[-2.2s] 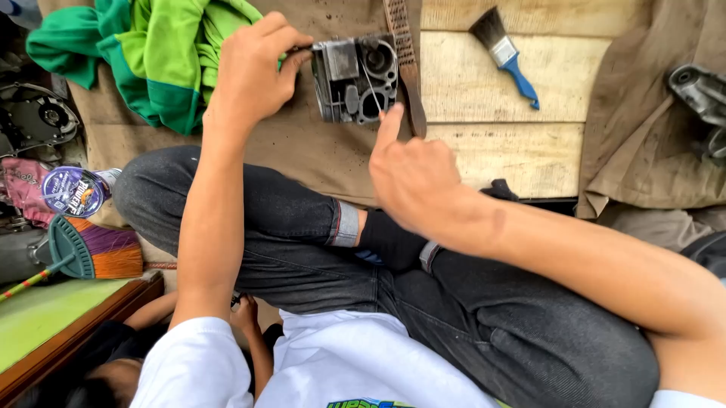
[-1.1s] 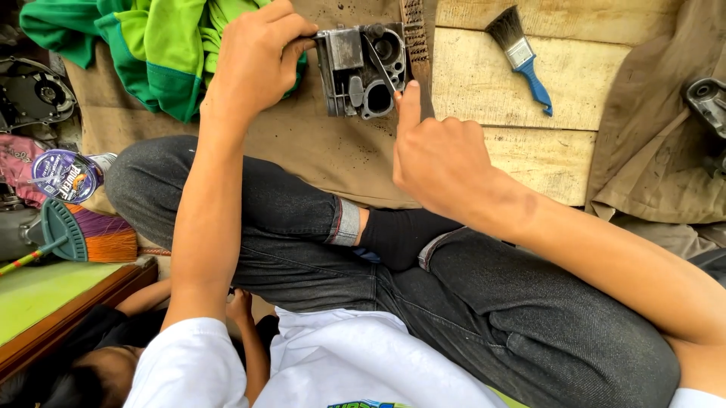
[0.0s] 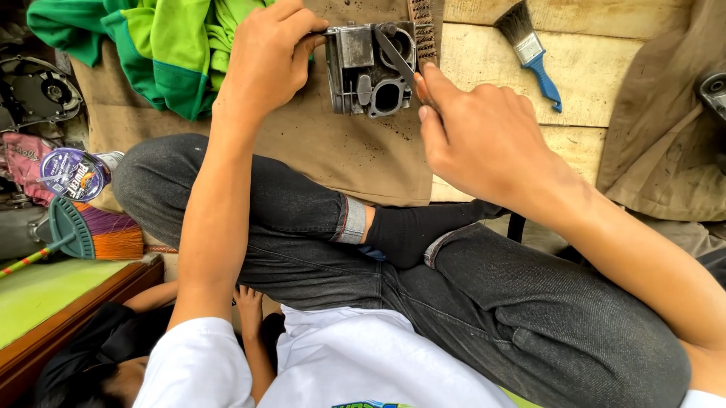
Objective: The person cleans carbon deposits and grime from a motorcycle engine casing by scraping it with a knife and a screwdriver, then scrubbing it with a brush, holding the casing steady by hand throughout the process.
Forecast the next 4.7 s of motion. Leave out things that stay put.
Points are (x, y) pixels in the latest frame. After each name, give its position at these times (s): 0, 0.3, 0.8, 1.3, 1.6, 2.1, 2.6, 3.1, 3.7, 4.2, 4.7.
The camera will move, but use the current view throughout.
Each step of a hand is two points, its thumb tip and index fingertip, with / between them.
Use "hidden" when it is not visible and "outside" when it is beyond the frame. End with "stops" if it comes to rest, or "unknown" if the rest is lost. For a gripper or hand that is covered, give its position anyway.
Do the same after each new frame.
knife with steel blade: (406, 70) (403, 69) (403, 95) (406, 85) (408, 82) (405, 90) (409, 89) (403, 75) (407, 76) (407, 90) (403, 113)
right hand: (430, 114)/(426, 85) (428, 116)/(425, 92) (429, 127)/(425, 112) (433, 126)/(432, 105) (432, 119)/(436, 97) (434, 138)/(446, 116) (430, 126)/(448, 115) (426, 114)/(433, 93) (430, 115)/(436, 95) (434, 123)/(438, 108) (435, 140)/(428, 128)

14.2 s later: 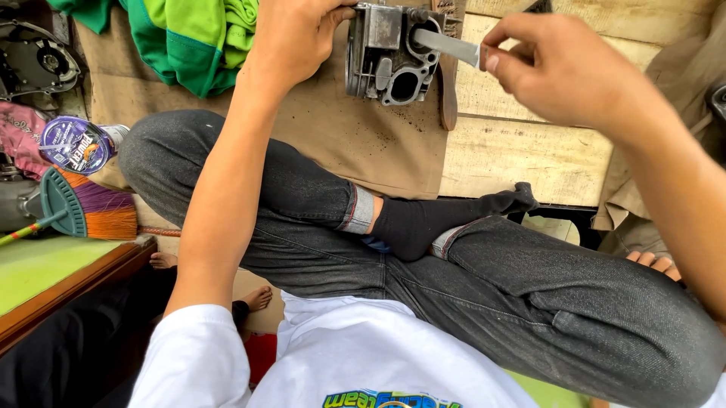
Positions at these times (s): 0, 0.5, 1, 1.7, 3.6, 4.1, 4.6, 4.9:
grey metal engine casing: hidden (389, 64) (396, 48) (398, 48) hidden (398, 53) stops
knife with steel blade: (458, 49) (456, 67) (453, 43) (464, 32) (437, 33) (429, 60) (417, 80) (426, 74)
right hand: (488, 63)/(485, 55) (491, 69)/(507, 73) (489, 107)/(474, 43) (503, 33)/(490, 30) (480, 72)/(462, 48) (455, 92)/(448, 70) (454, 148)/(437, 80) (453, 144)/(449, 70)

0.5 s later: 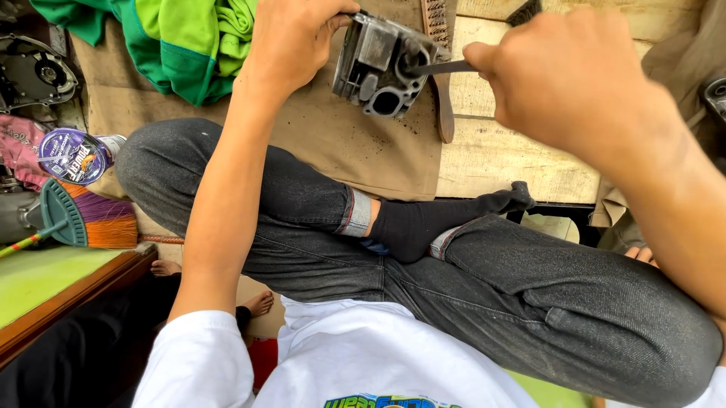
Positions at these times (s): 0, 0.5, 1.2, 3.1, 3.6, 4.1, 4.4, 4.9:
grey metal engine casing: (383, 65) (390, 48) (393, 48) hidden (393, 53) stops
knife with steel blade: (451, 67) (448, 42) (459, 31) (430, 34) (423, 61) (412, 81) (421, 74) (417, 59)
left hand: (339, 15)/(349, 7) (381, 54)/outside (388, 72)/outside unknown
right hand: (486, 69)/(503, 72) (486, 106)/(469, 42) (498, 32)/(485, 29) (475, 73)/(456, 49) (450, 92)/(443, 71) (451, 149)/(432, 80) (450, 145)/(444, 69) (443, 147)/(445, 65)

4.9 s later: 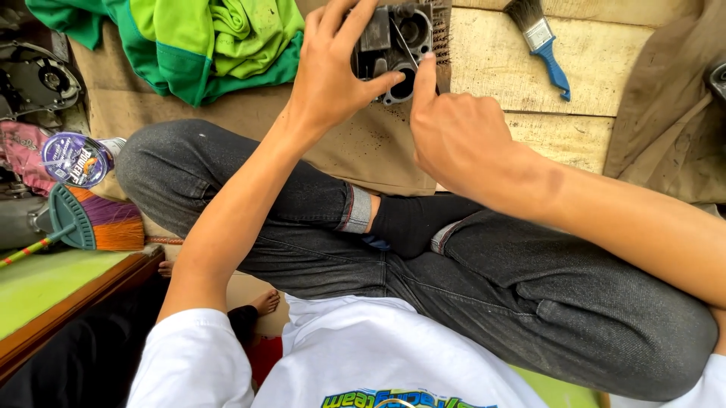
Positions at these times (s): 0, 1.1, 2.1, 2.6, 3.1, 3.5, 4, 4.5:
left hand: (394, 76)/outside (394, 69)/outside (394, 68)/outside (396, 70)/outside (395, 65)/outside (399, 67)/outside (393, 61)/outside (384, 93)/outside
right hand: (438, 141)/(437, 59) (450, 126)/(445, 49) (444, 113)/(443, 45) (449, 116)/(444, 44) (449, 111)/(441, 44) (449, 122)/(441, 40) (446, 112)/(443, 48) (460, 90)/(443, 60)

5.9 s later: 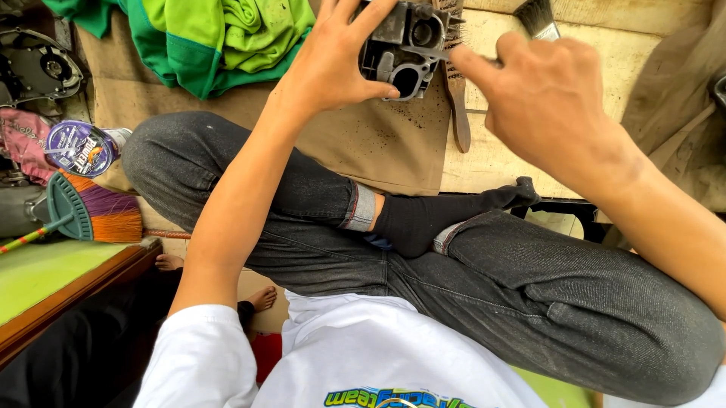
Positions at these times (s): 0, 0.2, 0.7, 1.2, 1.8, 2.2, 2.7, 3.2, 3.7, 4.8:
grey metal engine casing: (403, 51) (406, 50) (403, 42) (403, 41) (407, 44) (410, 37) (420, 44) (420, 39) (420, 45) (398, 45)
knife with steel blade: (436, 53) (438, 72) (452, 63) (450, 65) (438, 61) stops
left hand: (390, 94)/outside (395, 95)/outside (406, 87)/outside (407, 84)/outside (410, 86)/outside (423, 77)/outside (430, 86)/(380, 8) (429, 85)/(376, 10) (430, 86)/(377, 13) (390, 83)/outside
right hand: (496, 91)/(456, 65) (480, 120)/(467, 84) (486, 96)/(496, 86) (462, 99)/(484, 112) (457, 98)/(472, 88) (457, 113)/(468, 93) (453, 113)/(465, 100) (451, 108)/(463, 90) (456, 108)/(469, 90) (458, 97)/(455, 72)

